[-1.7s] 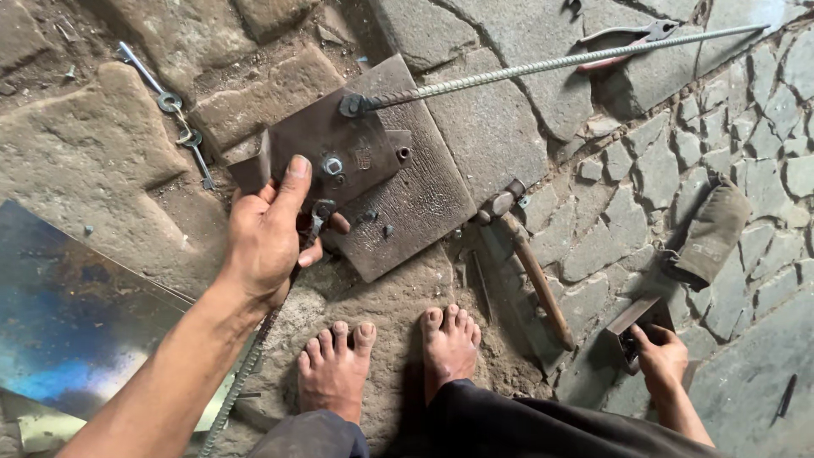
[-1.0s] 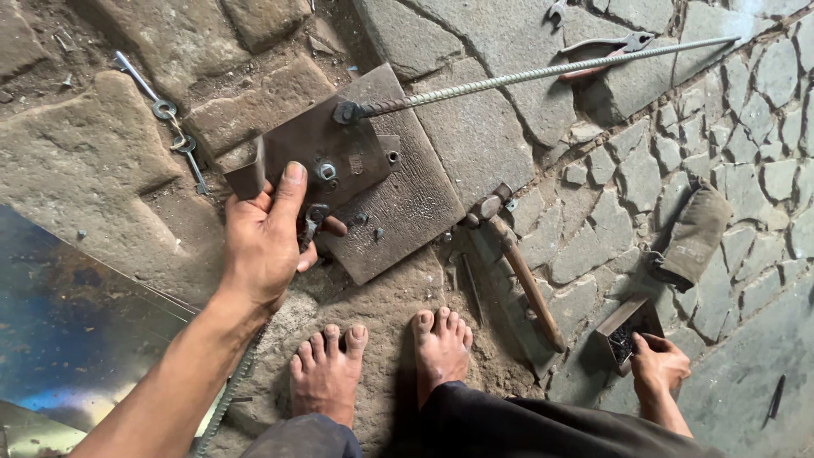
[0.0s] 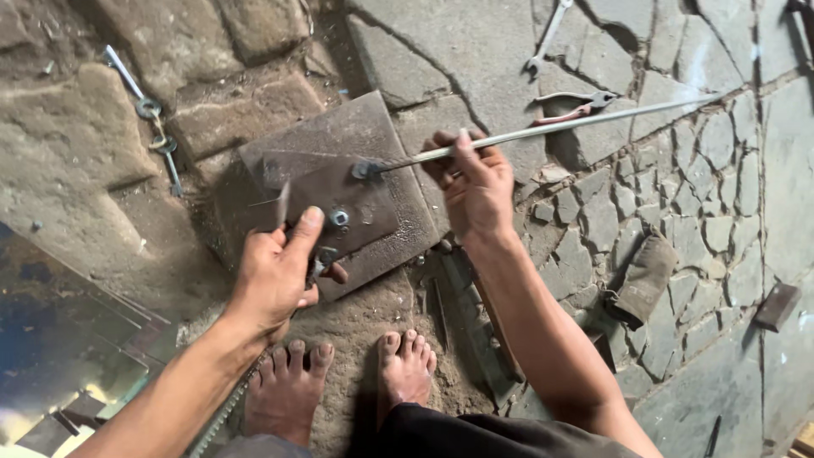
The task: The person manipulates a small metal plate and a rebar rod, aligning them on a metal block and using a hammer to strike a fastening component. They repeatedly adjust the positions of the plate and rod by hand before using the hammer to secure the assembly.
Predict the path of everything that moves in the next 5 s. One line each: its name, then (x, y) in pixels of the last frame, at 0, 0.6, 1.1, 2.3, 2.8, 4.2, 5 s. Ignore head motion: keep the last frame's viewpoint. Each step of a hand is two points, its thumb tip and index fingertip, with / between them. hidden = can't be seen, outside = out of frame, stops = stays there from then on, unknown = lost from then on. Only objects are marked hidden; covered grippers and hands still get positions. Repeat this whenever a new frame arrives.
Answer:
metal plate with attached rebar rods: (337, 210) (289, 192) (268, 183) (264, 188) (303, 184) (349, 180) (350, 182)
rectangular metal block: (299, 172) (299, 172) (299, 172) (372, 188) (367, 181) (390, 194) (397, 198)
left hand: (313, 211)/(331, 233) (281, 259)/(281, 245) (258, 157)/(244, 187) (242, 131)/(246, 165) (285, 132)/(287, 166) (338, 141)/(326, 176) (346, 138)/(334, 175)
right hand: (447, 44)/(437, 39) outside outside (333, 175)/(331, 112) (305, 173)/(301, 100) (355, 127)/(360, 130) (334, 195)/(355, 99)

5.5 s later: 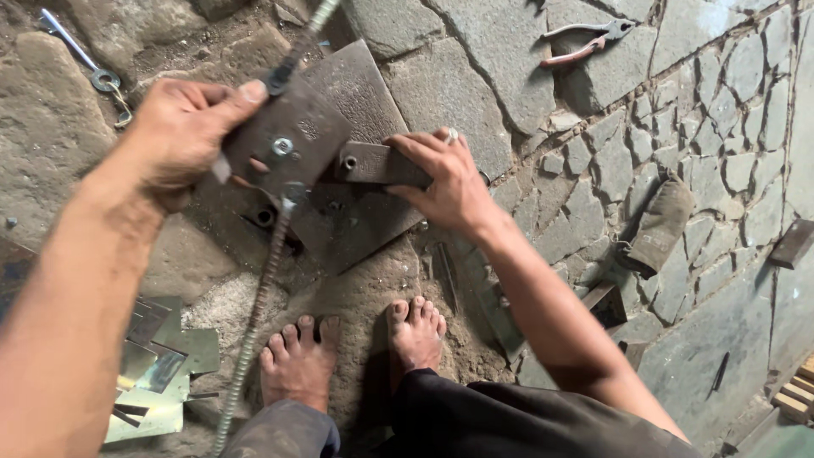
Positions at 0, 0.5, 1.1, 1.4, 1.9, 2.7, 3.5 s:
metal plate with attached rebar rods: (284, 142) (335, 159) (342, 162) (343, 159) (341, 166) (334, 161) (339, 166)
rectangular metal block: (384, 165) (399, 124) stops
thin metal punch: (449, 274) (449, 274) (449, 274) (449, 274) (449, 274) (449, 274) (468, 239)
left hand: (281, 66)/(290, 113) (346, 96)/(342, 131) (363, 103)/(340, 141) (362, 103)/(337, 139) (360, 110)/(341, 146) (354, 104)/(335, 141) (383, 93)/(357, 88)
right hand: (310, 172)/(291, 57) (301, 123)/outside (330, 86)/(333, 109) (320, 69)/(325, 98) (322, 86)/(329, 113) (289, 46)/(302, 86) (398, 183)/(397, 179)

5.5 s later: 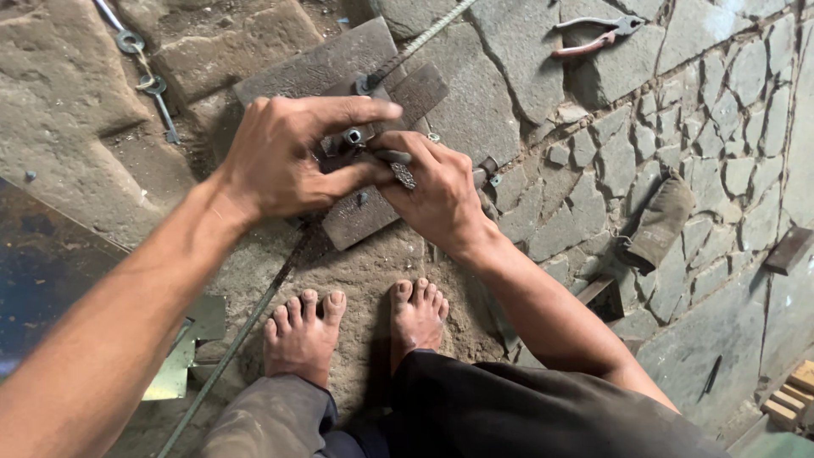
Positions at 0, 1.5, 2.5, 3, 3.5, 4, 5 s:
metal plate with attached rebar rods: (355, 132) (355, 121) (356, 127) (359, 128) (359, 128) (360, 131) (343, 121)
wooden-handled hammer: (486, 191) (473, 191) hidden hidden (456, 203) (456, 203) (451, 218)
thin metal punch: (392, 163) (370, 142) (388, 164) (386, 153) (510, 109) (489, 187) (528, 187)
left hand: (395, 161)/(411, 111) (385, 138)/(414, 117) (377, 161)/(347, 44) (357, 109)/(349, 34) (391, 168)/(349, 49) (377, 178)/(346, 46) (378, 163)/(329, 22)
right hand: (236, 78)/outside (542, 266)/(534, 204) (337, 135)/(326, 107) (264, 124)/(219, 98) outside (414, 134)/(427, 86) (463, 230)/(474, 208)

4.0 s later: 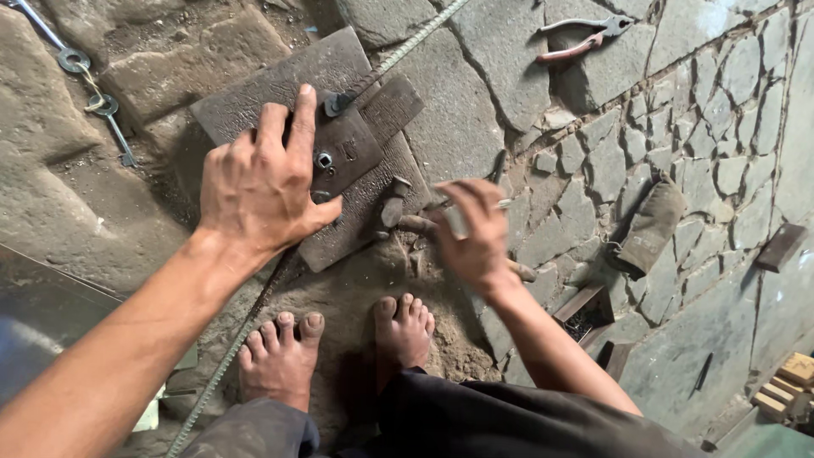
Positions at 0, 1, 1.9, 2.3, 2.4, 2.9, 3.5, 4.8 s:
metal plate with attached rebar rods: (333, 153) (313, 143) (305, 135) (300, 136) (301, 136) (302, 135) (307, 130) hidden
wooden-handled hammer: (435, 233) (433, 238) (399, 197) (403, 206) (396, 202) (401, 213) (395, 199) (478, 316)
thin metal punch: (473, 206) (517, 196) stops
left hand: (354, 200)/(313, 63) (353, 186)/(293, 38) (344, 160)/(282, 24) (351, 193)/(276, 24) (352, 198)/(275, 30) (353, 197)/(281, 37) (352, 192)/(277, 27) unknown
right hand: (388, 161)/(400, 111) (448, 249)/(458, 226) (464, 276)/(453, 226) (467, 274)/(451, 223) (469, 274)/(455, 219) (465, 277)/(447, 223) (467, 272)/(451, 226) (590, 317)/(598, 315)

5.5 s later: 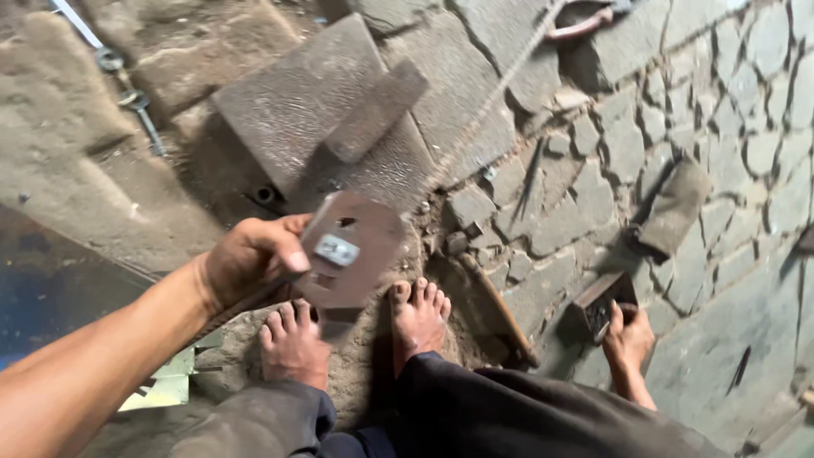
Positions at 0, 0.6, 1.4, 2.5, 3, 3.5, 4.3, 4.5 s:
metal plate with attached rebar rods: (346, 251) (362, 258) (353, 262) (423, 239) (446, 251) (436, 246) (423, 182) (374, 112)
left hand: (298, 264)/(349, 243) (368, 273)/(374, 261) (358, 273)/(371, 262) (417, 249)/(413, 241) (432, 298)/(427, 234) (414, 289)/(426, 242) (380, 232)/(427, 193) (339, 176)/(379, 121)
right hand: (612, 286)/(619, 293) (587, 265)/(589, 255) (316, 252)/(319, 232) (437, 249)/(416, 224) (458, 249)/(437, 259) (459, 242)/(435, 246) (431, 164)/(408, 177) outside

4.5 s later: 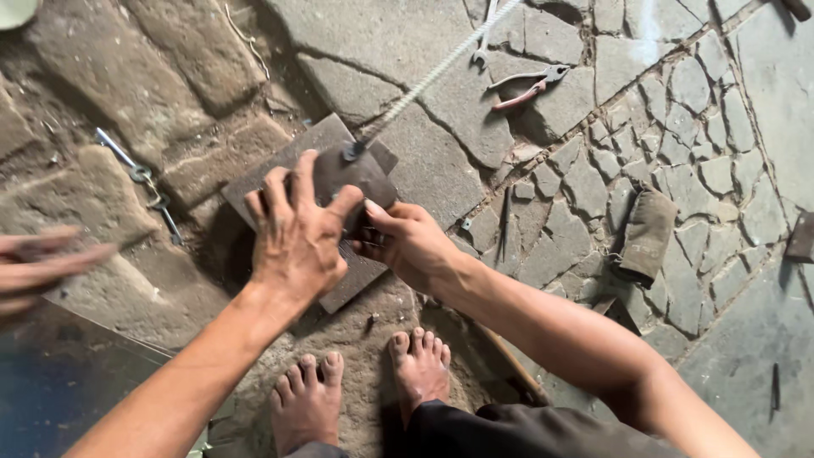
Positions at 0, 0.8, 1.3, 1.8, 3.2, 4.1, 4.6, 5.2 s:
metal plate with attached rebar rods: (346, 188) (333, 198) (311, 246) (291, 258) (236, 257) (293, 225) (379, 207) (360, 198)
rectangular metal block: (378, 159) (378, 159) (378, 159) (378, 159) (352, 228) stops
left hand: (329, 243)/(357, 193) (306, 254)/(326, 198) (294, 309)/(302, 254) (278, 315)/(298, 252) (204, 324)/(266, 234) (274, 281)/(280, 236) (359, 242)/(384, 205) (330, 223)/(367, 208)
right hand: (263, 90)/(247, 122) (259, 116)/(234, 141) (333, 256)/(293, 251) (299, 288)/(256, 255) (247, 237)/(218, 132) (354, 270)/(318, 221) (372, 186)/(356, 152) (350, 169)/(337, 154)

